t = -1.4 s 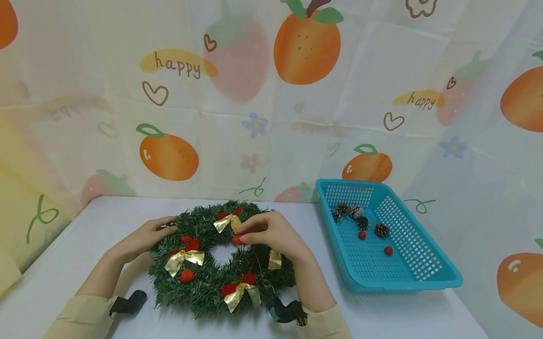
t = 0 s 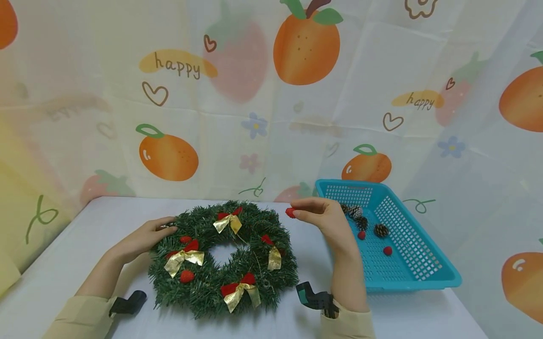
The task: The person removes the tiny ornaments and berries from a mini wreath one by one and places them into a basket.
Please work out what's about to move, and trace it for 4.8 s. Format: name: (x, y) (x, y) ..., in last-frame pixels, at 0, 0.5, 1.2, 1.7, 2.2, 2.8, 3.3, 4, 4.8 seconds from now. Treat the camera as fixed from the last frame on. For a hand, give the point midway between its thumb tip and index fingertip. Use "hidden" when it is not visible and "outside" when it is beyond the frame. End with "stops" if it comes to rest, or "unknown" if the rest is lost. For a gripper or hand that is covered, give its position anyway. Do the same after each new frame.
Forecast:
small red berry ornament: (290, 213) (313, 206) (332, 206) (346, 209) (354, 214) (357, 217) hidden hidden hidden
right hand: (288, 208) (310, 203) (329, 202) (344, 204) (351, 207) (355, 211) (355, 212) (354, 210) (336, 202)

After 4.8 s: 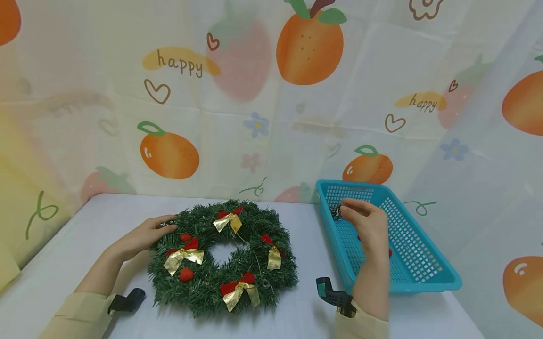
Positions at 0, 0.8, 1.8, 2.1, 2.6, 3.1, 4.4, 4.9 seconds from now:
right hand: (337, 203) (281, 204) (236, 222) (220, 229) (199, 243) (182, 261) (177, 274) (177, 270)

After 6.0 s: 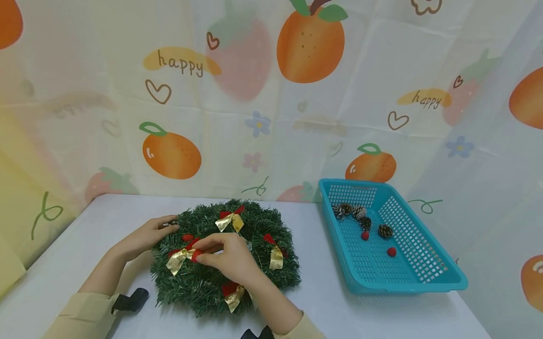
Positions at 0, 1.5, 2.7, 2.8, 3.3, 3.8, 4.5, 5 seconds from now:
small red berry ornament: (197, 256) (247, 216) (296, 199) (301, 198) (317, 199) (335, 202) (352, 211) (359, 217)
right hand: (190, 252) (242, 211) (293, 196) (297, 196) (313, 196) (331, 199) (348, 207) (359, 212)

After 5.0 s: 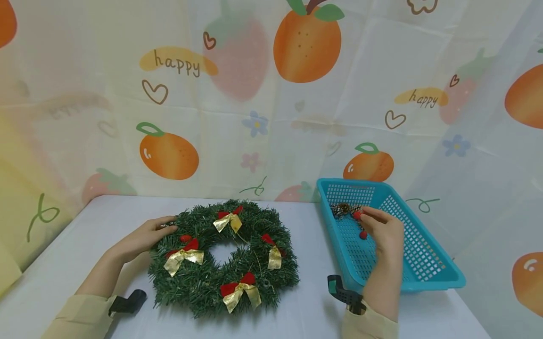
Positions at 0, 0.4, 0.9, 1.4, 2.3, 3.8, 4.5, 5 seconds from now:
small red berry ornament: (357, 216) (358, 240) stops
right hand: (357, 211) (357, 210) (358, 210) (356, 208) (321, 199) (179, 198) (178, 218) (180, 230)

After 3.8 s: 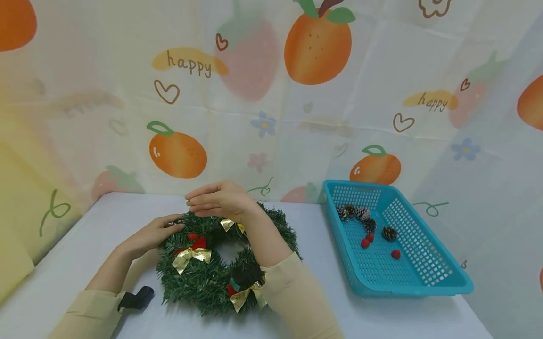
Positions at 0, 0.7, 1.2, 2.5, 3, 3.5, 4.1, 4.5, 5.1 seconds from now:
small red berry ornament: (193, 236) (193, 236) (193, 236) (190, 239) (189, 239) (191, 234) (195, 223) (203, 216) (231, 200)
right hand: (188, 197) (186, 216) (187, 228) (185, 237) (186, 235) (188, 231) (191, 220) (199, 213) (227, 197)

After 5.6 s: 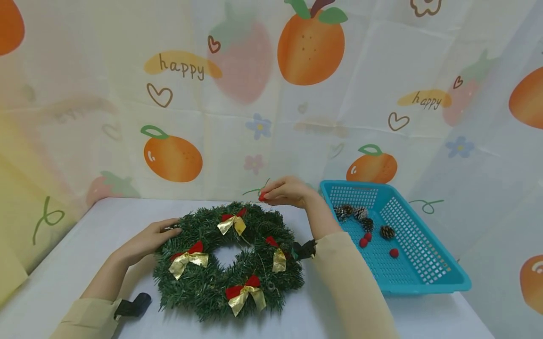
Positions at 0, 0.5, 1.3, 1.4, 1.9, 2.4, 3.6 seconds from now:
small red berry ornament: (263, 197) (293, 194) (335, 200) (340, 202) (356, 210) (360, 215) hidden
right hand: (258, 193) (289, 191) (331, 196) (335, 199) (351, 207) (355, 212) unknown

